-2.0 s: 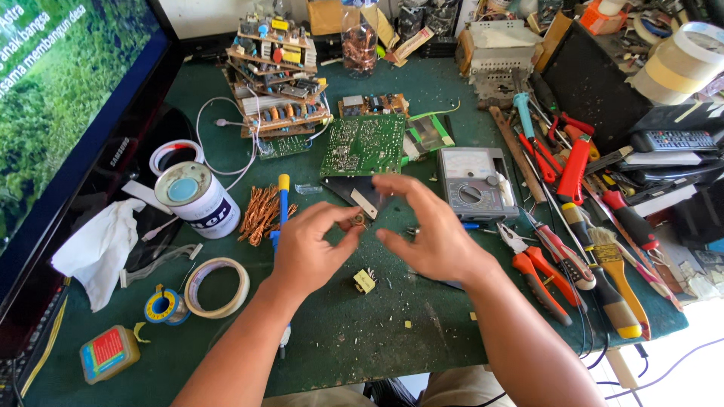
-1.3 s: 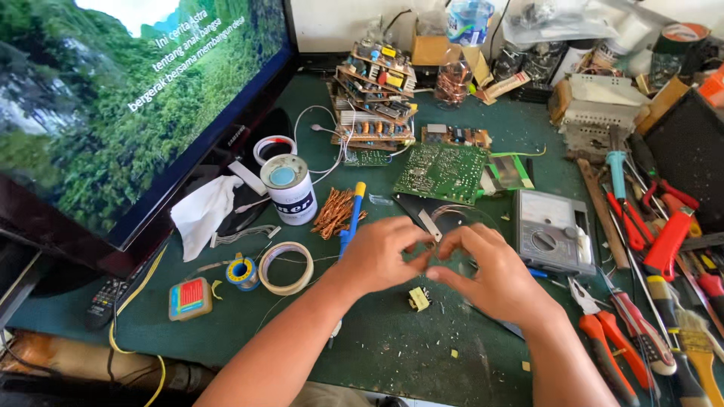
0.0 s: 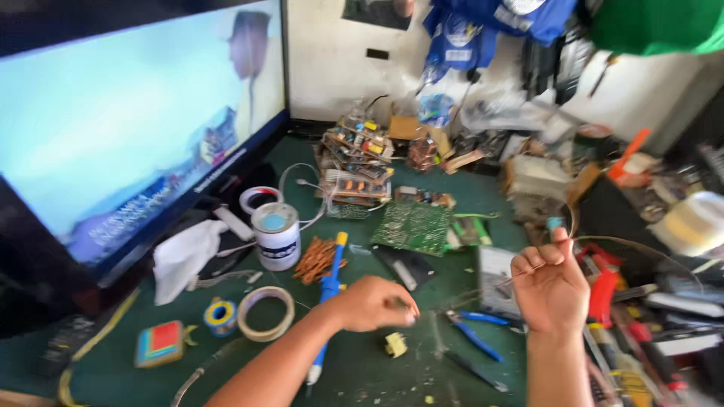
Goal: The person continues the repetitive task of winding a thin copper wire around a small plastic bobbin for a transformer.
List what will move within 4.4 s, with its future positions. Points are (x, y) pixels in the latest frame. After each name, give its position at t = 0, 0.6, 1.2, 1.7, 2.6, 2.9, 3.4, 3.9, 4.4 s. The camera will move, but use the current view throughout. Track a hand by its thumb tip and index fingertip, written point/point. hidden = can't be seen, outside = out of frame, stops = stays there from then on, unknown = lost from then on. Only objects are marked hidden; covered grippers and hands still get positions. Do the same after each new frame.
small yellow ring bobbin with copper windings: (404, 306) (346, 223) (400, 266) (404, 272) (412, 282) (406, 272) (406, 275) (410, 287) (410, 283)
thin copper wire: (469, 300) (437, 250) (429, 278) (422, 266) (412, 247) (416, 272) (424, 278) (415, 280) (428, 258)
left hand: (414, 318)/(417, 315) (343, 230)/(348, 221) (400, 272)/(408, 262) (406, 289)/(395, 292) (417, 295)/(415, 277) (409, 283)/(407, 268) (408, 288)/(408, 269) (413, 293)/(418, 283) (409, 289)/(409, 278)
right hand: (566, 242)/(561, 238) (527, 262)/(523, 256) (457, 286)/(458, 276) (430, 292)/(456, 319) (426, 280)/(426, 278) (432, 281)/(426, 276) (438, 281)/(437, 277) (408, 320)/(425, 253) (424, 304)/(422, 304)

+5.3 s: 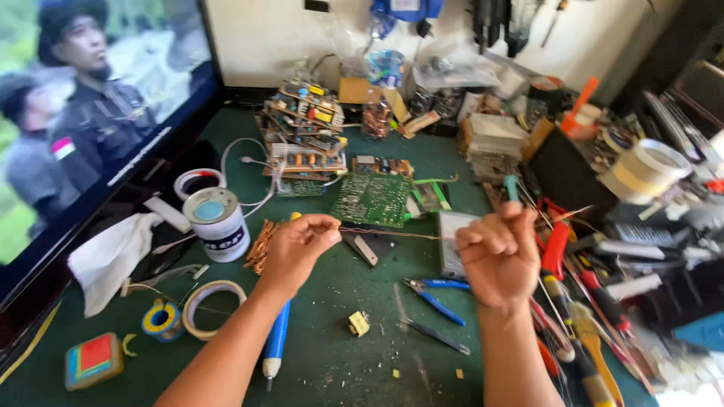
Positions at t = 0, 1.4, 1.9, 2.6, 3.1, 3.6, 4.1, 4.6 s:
small yellow ring bobbin with copper windings: (335, 230) (369, 252) (375, 259) (364, 248) (370, 251) (368, 253) (360, 243) (364, 249)
thin copper wire: (402, 234) (379, 256) (383, 261) (381, 257) (380, 258) (387, 322) (403, 329) (399, 298)
left hand: (337, 234)/(339, 226) (369, 262)/(370, 244) (380, 271)/(381, 253) (366, 262)/(366, 243) (371, 263)/(374, 249) (375, 265)/(372, 249) (363, 256)/(361, 239) (367, 260)/(367, 244)
right hand: (530, 211)/(512, 212) (386, 261)/(386, 257) (382, 266)/(382, 262) (390, 272)/(394, 249) (385, 270)/(378, 258) (385, 266)/(379, 262) (386, 274)/(383, 271) (381, 268)/(376, 260)

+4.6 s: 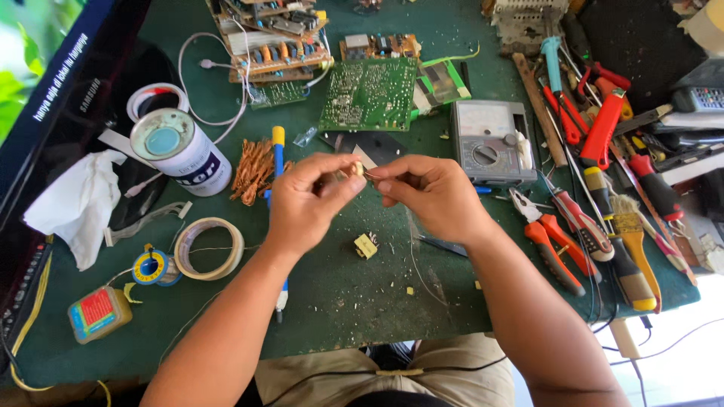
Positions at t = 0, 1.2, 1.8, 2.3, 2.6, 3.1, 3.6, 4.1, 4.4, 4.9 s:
small yellow ring bobbin with copper windings: (356, 168) (361, 179) (314, 135) hidden hidden hidden (323, 145) (368, 168) (389, 174) (410, 182)
thin copper wire: (405, 220) (386, 165) (411, 126) (436, 146) (446, 158) (441, 206) (354, 203) (356, 164) (361, 164) (341, 173)
left hand: (361, 181)/(359, 162) (364, 184)/(364, 172) (308, 139)/(317, 125) (341, 173)/(341, 159) (349, 182)/(341, 180) (359, 241)/(361, 244) (313, 139)/(320, 133) (328, 154)/(335, 151) (276, 137)/(289, 134) (224, 121)/(242, 120)
right hand: (381, 188)/(375, 178) (409, 183)/(405, 192) (568, 78)/(559, 78) (613, 83)/(576, 100) (638, 102)/(616, 116) (683, 115)/(675, 140) (538, 86)/(522, 99) (400, 177)/(390, 162) (410, 188)/(402, 182) (436, 188)/(428, 188)

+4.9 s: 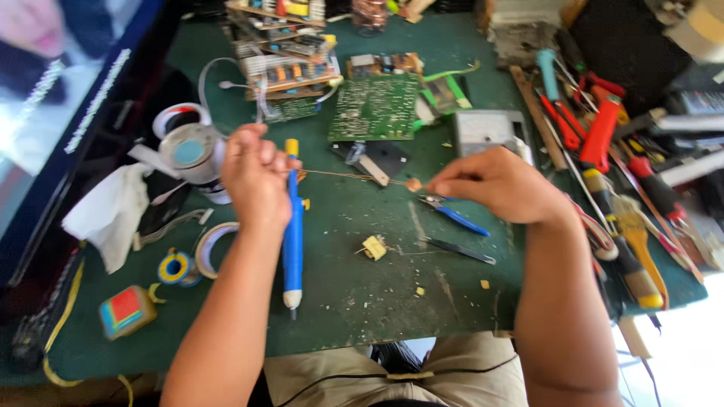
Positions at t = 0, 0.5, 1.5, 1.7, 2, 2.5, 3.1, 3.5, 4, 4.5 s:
small yellow ring bobbin with copper windings: (414, 184) (459, 183) (421, 161) (443, 138) (477, 130) hidden hidden hidden hidden (378, 170)
thin copper wire: (351, 176) (375, 176) (398, 149) (422, 121) (357, 156) hidden hidden hidden hidden (393, 171)
left hand: (244, 131)/(260, 130) (210, 129)/(232, 132) (86, 155)/(127, 138) (53, 190)/(61, 172) unknown
right hand: (439, 189)/(431, 189) (488, 192)/(474, 190) (444, 167)/(435, 166) (463, 150)/(455, 152) (494, 143)/(491, 146) unknown

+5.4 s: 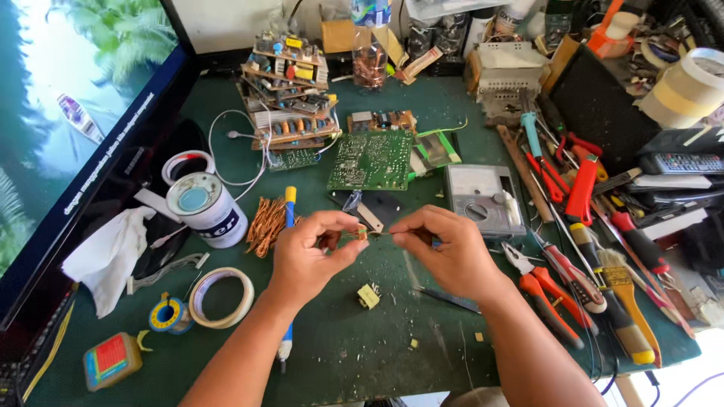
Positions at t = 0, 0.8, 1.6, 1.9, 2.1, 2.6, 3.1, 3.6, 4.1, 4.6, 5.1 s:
small yellow ring bobbin with copper windings: (361, 232) (372, 246) (372, 248) (371, 244) (372, 243) (383, 244) (390, 251) (388, 253) (391, 245) (378, 240) (368, 239)
thin copper wire: (379, 233) (362, 251) (359, 250) (358, 246) (359, 245) (364, 248) (375, 253) (372, 244) (361, 252) (352, 248) (340, 240)
left hand: (364, 244)/(353, 223) (368, 253)/(361, 218) (369, 252)/(369, 228) (370, 250)/(369, 228) (371, 250)/(367, 226) (370, 259)/(368, 226) (353, 257)/(357, 235) (346, 239)/(350, 221) (323, 228)/(339, 217) (375, 270)/(367, 221) (366, 251)/(365, 230)
right hand: (397, 237)/(397, 234) (386, 247)/(386, 236) (384, 250)/(382, 245) (390, 243)/(387, 236) (380, 247)/(378, 234) (381, 254)/(381, 241) (387, 262)/(387, 248) (382, 270)/(384, 249) (389, 256)/(382, 237) (381, 252)/(379, 231) (386, 242)/(384, 240)

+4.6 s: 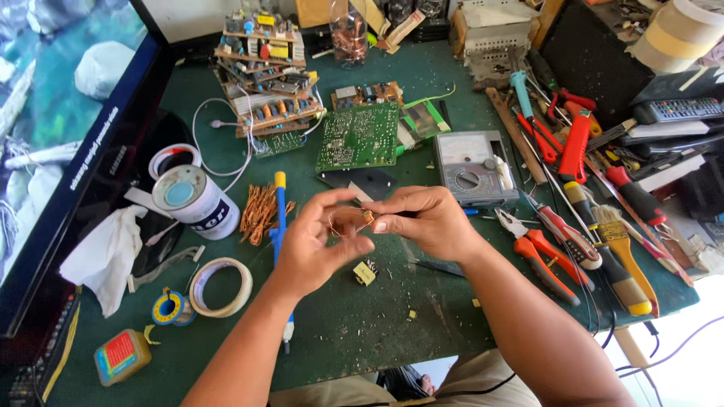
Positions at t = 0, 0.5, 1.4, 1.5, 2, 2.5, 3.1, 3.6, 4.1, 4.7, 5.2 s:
small yellow ring bobbin with copper windings: (368, 216) (358, 215) (354, 216) (352, 216) (361, 221) (362, 218) (360, 223) (350, 217) (350, 219) (351, 222) hidden
thin copper wire: (343, 226) (330, 218) (333, 220) (331, 220) (336, 227) (336, 220) (332, 221) (367, 210) (379, 193) (394, 170) hidden
left hand: (367, 246)/(356, 197) (358, 228)/(354, 207) (353, 225)/(337, 192) (352, 224)/(337, 192) (360, 229)/(341, 197) (361, 226)/(355, 214) (362, 229)/(358, 214) (348, 216)/(348, 213) (362, 238)/(360, 239) (356, 225)/(354, 215) (323, 229)/(308, 242)
right hand: (372, 227)/(369, 207) (376, 217)/(375, 215) (379, 222)/(374, 219) (384, 223)/(378, 225) (373, 228)/(368, 220) (373, 223)/(375, 212) (369, 229)/(373, 216) (373, 230)/(375, 210) (365, 232)/(360, 233) (469, 171)/(455, 184) unknown

